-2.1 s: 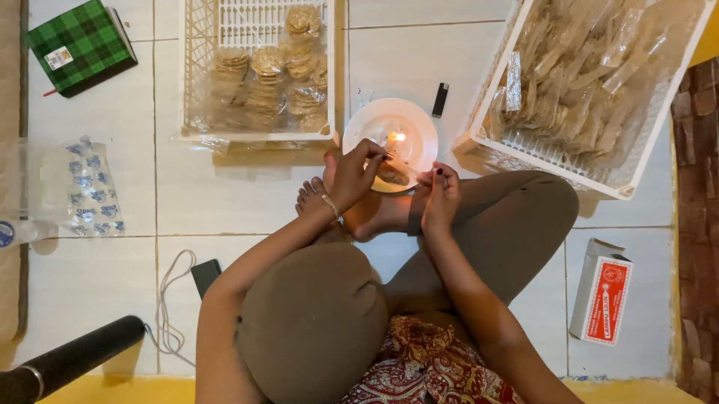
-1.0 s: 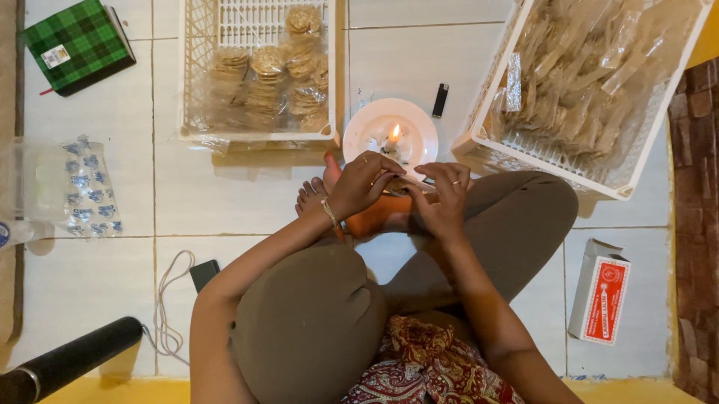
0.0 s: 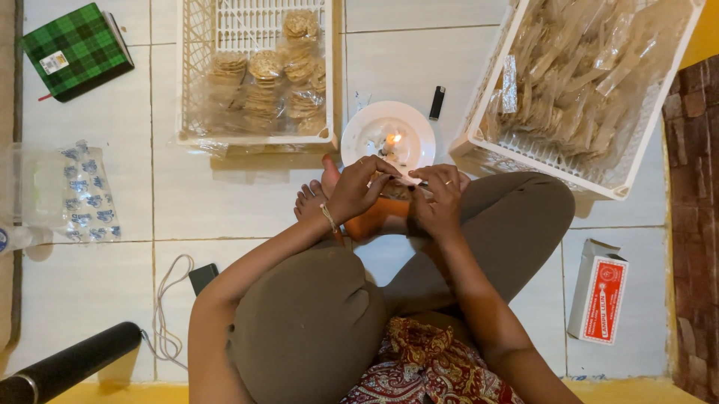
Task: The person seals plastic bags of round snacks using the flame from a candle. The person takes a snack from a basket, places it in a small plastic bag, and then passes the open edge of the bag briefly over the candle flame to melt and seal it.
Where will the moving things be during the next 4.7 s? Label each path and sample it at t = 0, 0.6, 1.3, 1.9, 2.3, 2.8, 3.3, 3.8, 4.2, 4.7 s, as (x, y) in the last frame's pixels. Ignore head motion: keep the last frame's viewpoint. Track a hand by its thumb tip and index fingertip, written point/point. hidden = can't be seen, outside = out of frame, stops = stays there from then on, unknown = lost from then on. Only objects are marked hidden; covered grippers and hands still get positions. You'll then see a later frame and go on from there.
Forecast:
left hand: (388, 175)/(395, 175) (388, 171)/(393, 170) (381, 162)/(384, 159) (385, 155)/(385, 152) (386, 149)/(381, 143) (382, 146)/(367, 143) (382, 147)/(368, 144) (382, 145)/(368, 142) stops
right hand: (411, 181)/(410, 178) (414, 183)/(418, 166) (417, 175)/(417, 171) (417, 169)/(418, 168) (416, 167)/(418, 166) (416, 163)/(417, 162) (416, 163)/(417, 162) (418, 162)/(418, 161) (415, 159)/(417, 159) (414, 157)/(415, 157)

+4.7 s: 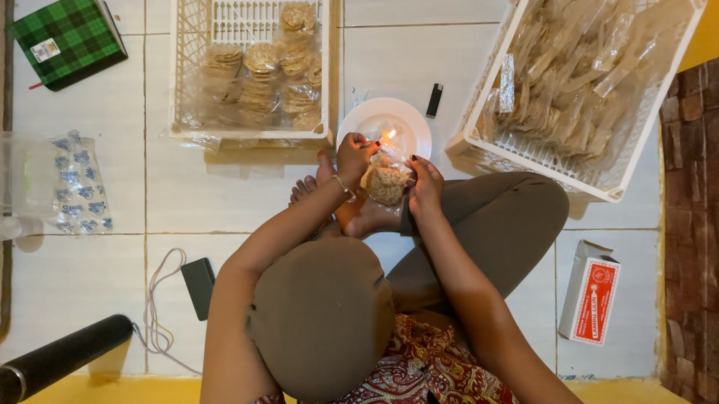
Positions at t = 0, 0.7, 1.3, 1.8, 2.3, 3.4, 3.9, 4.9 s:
left hand: (376, 143)/(364, 140) (377, 141)/(364, 139) (379, 142)/(366, 140) (375, 140)/(362, 138) (376, 140)/(363, 138) (373, 145)/(365, 137) (364, 157)/(364, 141) (377, 179)/(376, 175)
right hand: (414, 157)/(415, 157) (414, 156)/(415, 156) (414, 156)/(416, 155) (413, 152)/(416, 151) (413, 150)/(414, 148) (410, 155)/(411, 151) (407, 167)/(406, 163) (401, 180)/(400, 178)

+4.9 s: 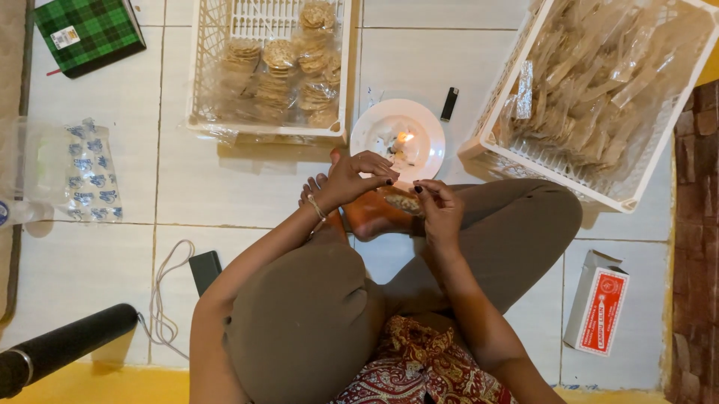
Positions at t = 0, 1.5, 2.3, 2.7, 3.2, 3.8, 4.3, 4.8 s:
clear plastic bag of round crackers: (402, 196) (401, 185) (398, 178) stops
left hand: (391, 184)/(390, 179) (393, 154)/(393, 156) (391, 141)/(390, 143) (392, 139)/(392, 140) (391, 140)/(392, 141) (390, 138)/(390, 140) (386, 138)/(386, 138) (382, 136)/(381, 138)
right hand: (416, 185)/(415, 183) (431, 161)/(430, 158) (435, 151)/(432, 145) (436, 150)/(432, 143) (436, 151)/(431, 145) (434, 148)/(430, 141) (432, 147)/(428, 140) (428, 145)/(433, 140)

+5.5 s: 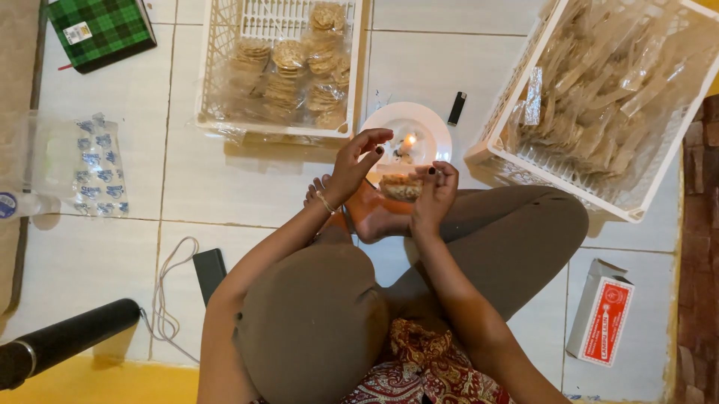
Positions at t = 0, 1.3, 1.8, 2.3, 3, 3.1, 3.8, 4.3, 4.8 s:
clear plastic bag of round crackers: (402, 185) (409, 214) (401, 214) (408, 206) (414, 197) (420, 194) (441, 199) (428, 230) (525, 162)
left hand: (383, 147)/(391, 132) (400, 192)/(413, 136) (405, 186)/(416, 181) (410, 190)/(404, 186) (437, 169)/(441, 155) (445, 166)/(432, 150) (401, 191)/(416, 173) (407, 204)/(408, 206) (411, 215)/(432, 159)
right hand: (435, 167)/(438, 164) (458, 193)/(463, 191) (443, 187)/(445, 186) (427, 182)/(430, 178) (454, 156)/(456, 156) (460, 155)/(463, 154) (466, 161)/(448, 169) (411, 256)/(404, 198) (534, 177)/(532, 164)

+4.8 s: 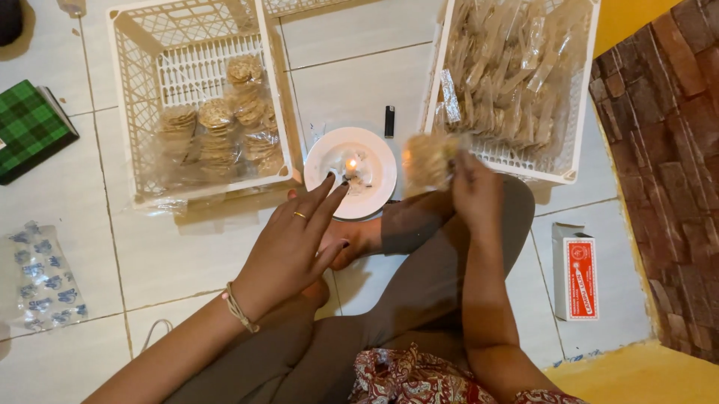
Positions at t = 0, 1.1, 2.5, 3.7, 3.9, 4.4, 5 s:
clear plastic bag of round crackers: (430, 162) (462, 125) (458, 130) (449, 139) stops
clear plastic bag of round crackers: (244, 70) (244, 70) (244, 70) (234, 77) (215, 100) (307, 245) (349, 250)
left hand: (343, 239)/(344, 182) (340, 244)/(348, 194) (318, 279)/(315, 250) (300, 282)/(294, 247) (265, 211)/(255, 196) (279, 229)/(287, 225) (310, 232)/(310, 227)
right hand: (456, 167)/(451, 156) (456, 135)/(475, 134) (451, 140)/(471, 134) (223, 88)/(232, 65) (226, 85)/(208, 78) (314, 222)/(295, 189) (379, 216)/(375, 218)

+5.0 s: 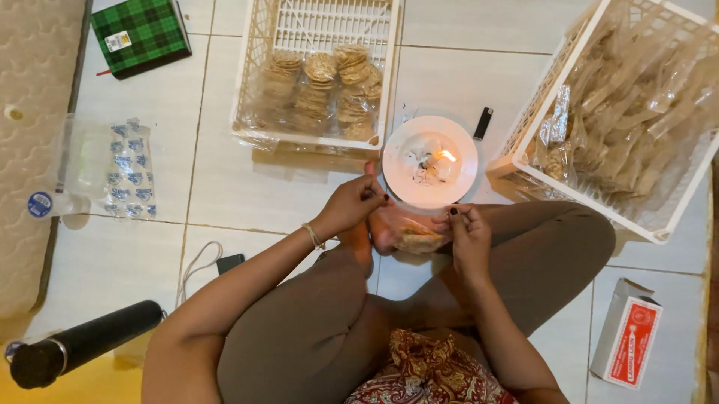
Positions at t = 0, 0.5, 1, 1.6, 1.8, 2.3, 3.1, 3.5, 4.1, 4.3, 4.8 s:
clear plastic bag of round crackers: (416, 232) (428, 217) (420, 209) (417, 208) (418, 210) (417, 208) (410, 209) (410, 209) (418, 208) stops
left hand: (387, 203)/(388, 199) (411, 184)/(418, 183) (410, 170)/(414, 175) (408, 162)/(412, 164) (406, 160)/(414, 161) (401, 158)/(409, 161) (387, 165)/(394, 167) (388, 166)/(394, 169) (405, 158)/(409, 157) (412, 158)/(415, 157) (426, 155)/(424, 157)
right hand: (456, 210)/(451, 210) (463, 183)/(459, 182) (458, 177)/(453, 175) (451, 172)/(449, 171) (453, 168)/(451, 167) (453, 162)/(451, 161) (441, 161)/(441, 161) (439, 163)/(439, 164) (461, 165)/(462, 165) (468, 169)/(467, 169) (476, 177)/(477, 177)

